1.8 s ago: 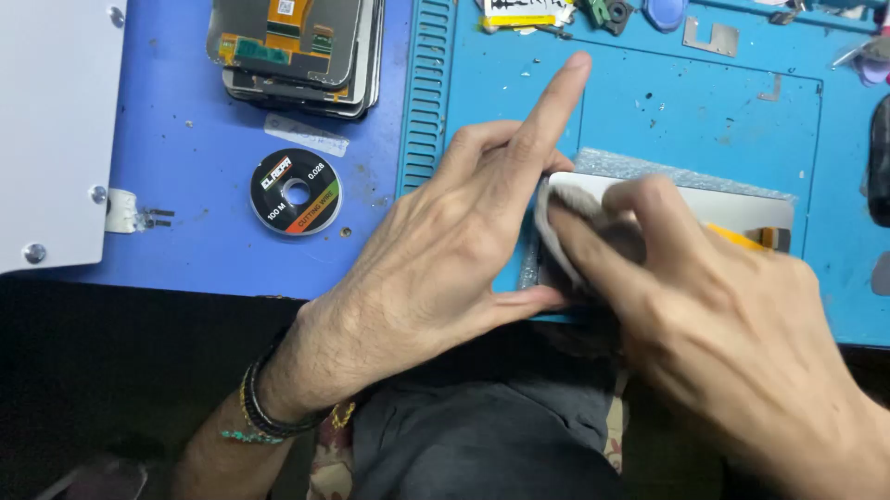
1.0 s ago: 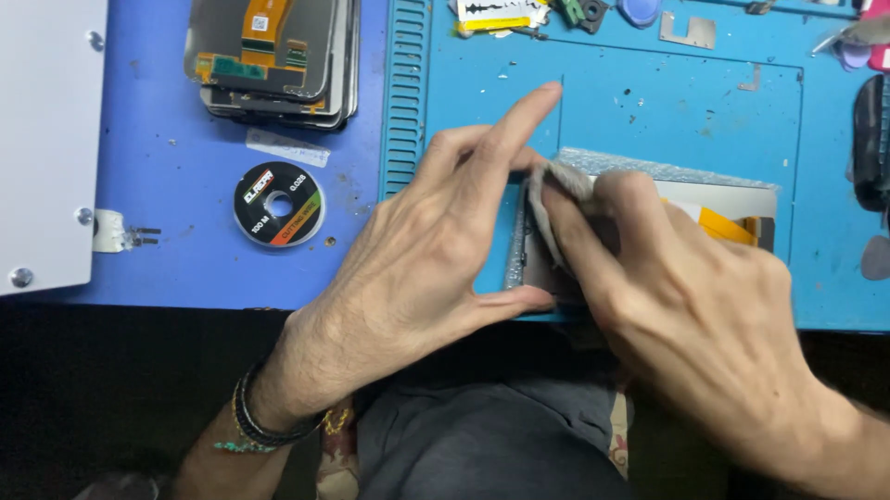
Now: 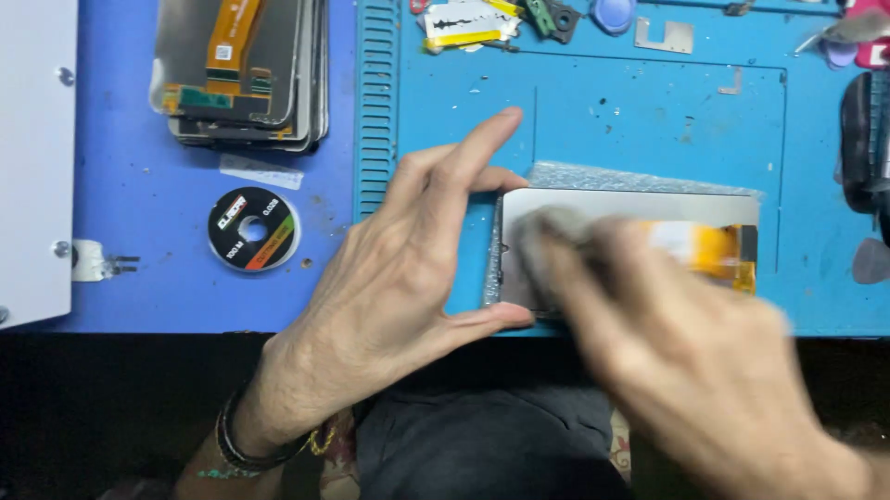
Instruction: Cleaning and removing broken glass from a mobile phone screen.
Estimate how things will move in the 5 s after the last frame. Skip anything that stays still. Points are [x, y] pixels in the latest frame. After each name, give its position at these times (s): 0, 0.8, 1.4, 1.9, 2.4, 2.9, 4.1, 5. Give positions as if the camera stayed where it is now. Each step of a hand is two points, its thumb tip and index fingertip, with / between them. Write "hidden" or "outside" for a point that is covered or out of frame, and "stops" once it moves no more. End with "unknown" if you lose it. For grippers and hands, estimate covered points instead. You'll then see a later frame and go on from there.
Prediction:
grey cleaning rag: [556, 250] [651, 243] [875, 439] outside [801, 237] [823, 237] [817, 221] [871, 238]
left hand: [526, 331]/[505, 107] [546, 326]/[519, 115] [642, 358]/[669, 223] [710, 305]/[775, 154] [711, 309]/[758, 146] [721, 305]/[774, 128] [719, 328]/[781, 127] [704, 328]/[802, 157]
right hand: [617, 307]/[561, 232] [687, 299]/[647, 202] [812, 382]/[809, 391] outside [810, 293]/[747, 213] [799, 274]/[752, 223] [820, 258]/[752, 200] [853, 270]/[762, 202]

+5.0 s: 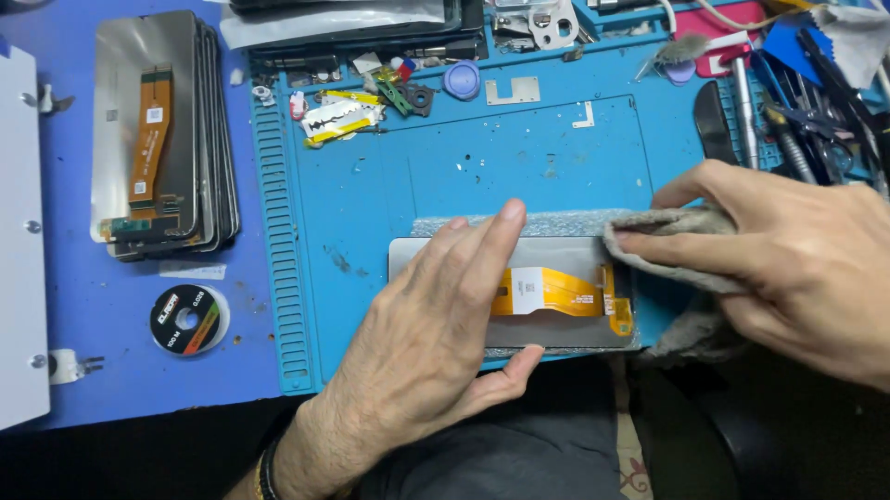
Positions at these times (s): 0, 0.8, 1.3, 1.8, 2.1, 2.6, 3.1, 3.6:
grey cleaning rag: [681, 250] [846, 108] outside outside outside outside outside outside
left hand: [540, 362]/[505, 213] [570, 349]/[581, 247] [585, 353]/[602, 254] [579, 356]/[596, 258] [578, 353]/[595, 253] [574, 349]/[590, 251] [574, 355]/[583, 256] [569, 354]/[580, 256]

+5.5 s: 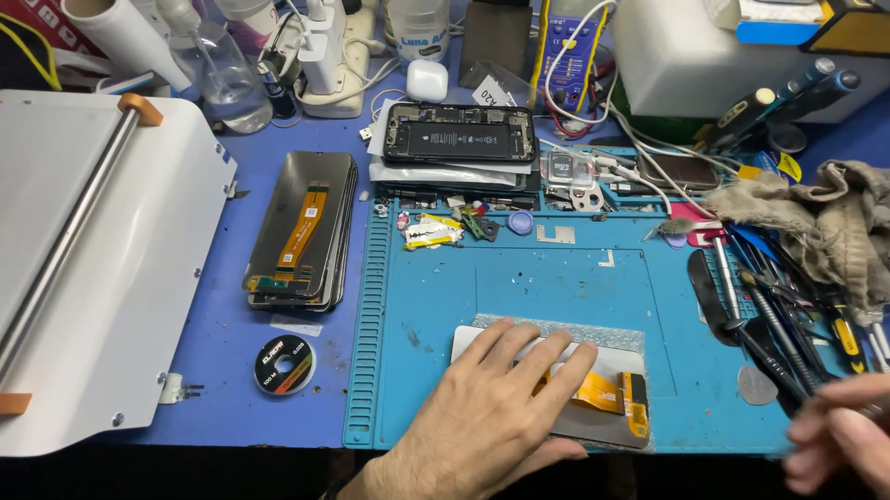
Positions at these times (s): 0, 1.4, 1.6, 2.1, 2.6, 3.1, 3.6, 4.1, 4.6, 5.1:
cracked phone screen with orange flex cable: [552, 387] [508, 405] [515, 409] [517, 410] [516, 415] [518, 414] [524, 426] [525, 432] [517, 386] [538, 402]
metal spatula pry tool: [855, 414] [797, 481] outside [698, 377] [696, 372] [718, 377] [728, 397] [697, 384] [736, 355] [818, 339]
left hand: [584, 457]/[583, 348] [583, 433]/[570, 363] [597, 442]/[577, 360] [588, 411]/[576, 386] [591, 431]/[590, 384] [575, 418]/[587, 388] [571, 426]/[592, 406] [573, 436]/[595, 412] [575, 398]/[588, 346] [648, 382]/[709, 363]
right hand: [852, 415]/[839, 395] [817, 474]/[790, 468] [826, 497]/[818, 497] [703, 356]/[703, 369] [689, 356]/[696, 360] [703, 367]/[704, 372] [720, 386]/[703, 402] [710, 363]/[713, 391] [757, 322]/[724, 333] [749, 403]/[710, 374]

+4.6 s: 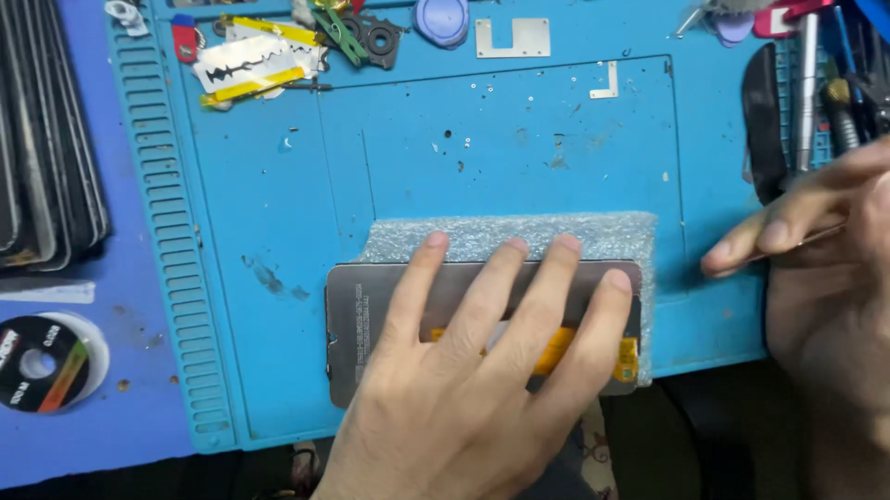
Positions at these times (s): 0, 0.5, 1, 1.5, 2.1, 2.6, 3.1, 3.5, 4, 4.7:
cracked phone screen with orange flex cable: [484, 333] hidden outside hidden [641, 431] outside [502, 451] [499, 435] stops
metal spatula pry tool: [814, 236] outside outside outside outside [748, 221] [711, 244] [689, 258] [688, 243] [677, 263]
right hand: [880, 187]/[802, 197] outside/[874, 373] [808, 448]/[872, 441] outside [775, 326]/[764, 323] [636, 320]/[624, 305] unknown

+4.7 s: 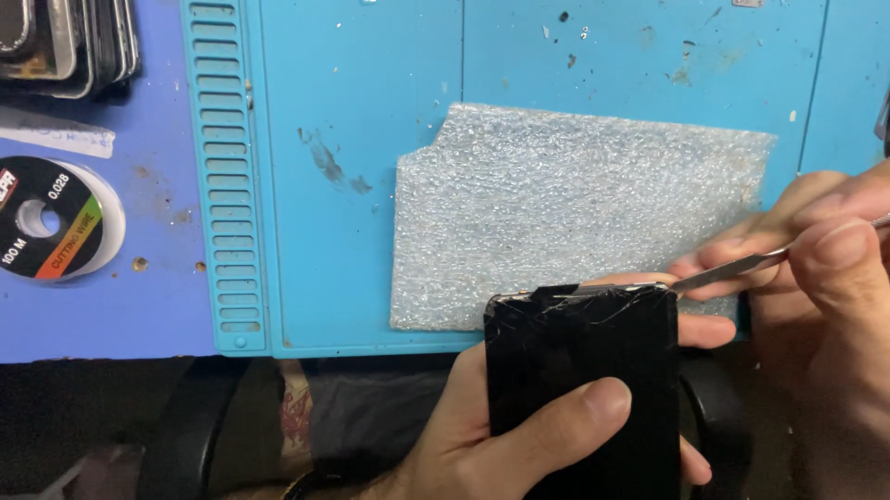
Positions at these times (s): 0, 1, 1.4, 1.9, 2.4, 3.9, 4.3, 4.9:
metal spatula pry tool: [807, 247] [812, 253] [816, 250] [820, 248] [816, 250] [822, 239] [832, 247] [831, 254]
left hand: [614, 381]/[665, 281] [609, 377]/[656, 278] [610, 379]/[658, 280] [622, 385]/[690, 338] [608, 377]/[665, 303] [618, 379]/[676, 317] [614, 383]/[650, 293] [620, 380]/[651, 295]
right hand: [841, 216]/[802, 240] [829, 222]/[812, 250] [829, 226]/[815, 247] [843, 223]/[816, 242] [836, 227]/[817, 245] [835, 208]/[818, 230] [838, 224]/[823, 245] [849, 231]/[824, 252]

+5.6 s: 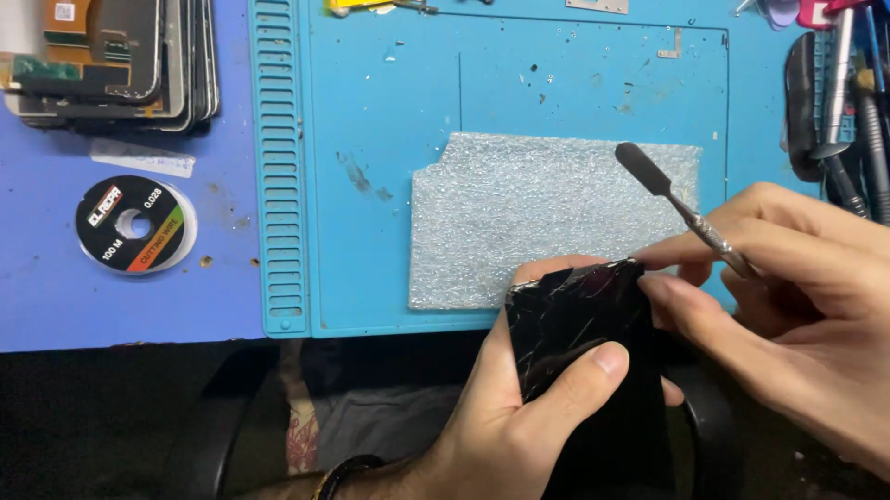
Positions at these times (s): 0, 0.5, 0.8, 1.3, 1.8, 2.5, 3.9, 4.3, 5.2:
cracked phone screen with orange flex cable: [587, 382] [592, 373] [591, 365] [582, 357] [585, 406] [581, 398] [590, 378] stops
metal spatula pry tool: [706, 233] [670, 256] [637, 247] [601, 251] [838, 143] [792, 193] [750, 259] stops
left hand: [606, 357]/[606, 278] [616, 366]/[613, 277] [618, 366]/[615, 278] [618, 366]/[620, 279] [612, 363]/[644, 338] [605, 379]/[618, 303] [599, 336]/[631, 301] stops
right hand: [668, 290]/[650, 253] [656, 295]/[684, 278] [656, 290]/[673, 265] [641, 301]/[667, 271] [747, 210]/[756, 205] [766, 228]/[779, 206] [786, 230]/[720, 264] [776, 227]/[725, 257] [762, 229]/[745, 237]

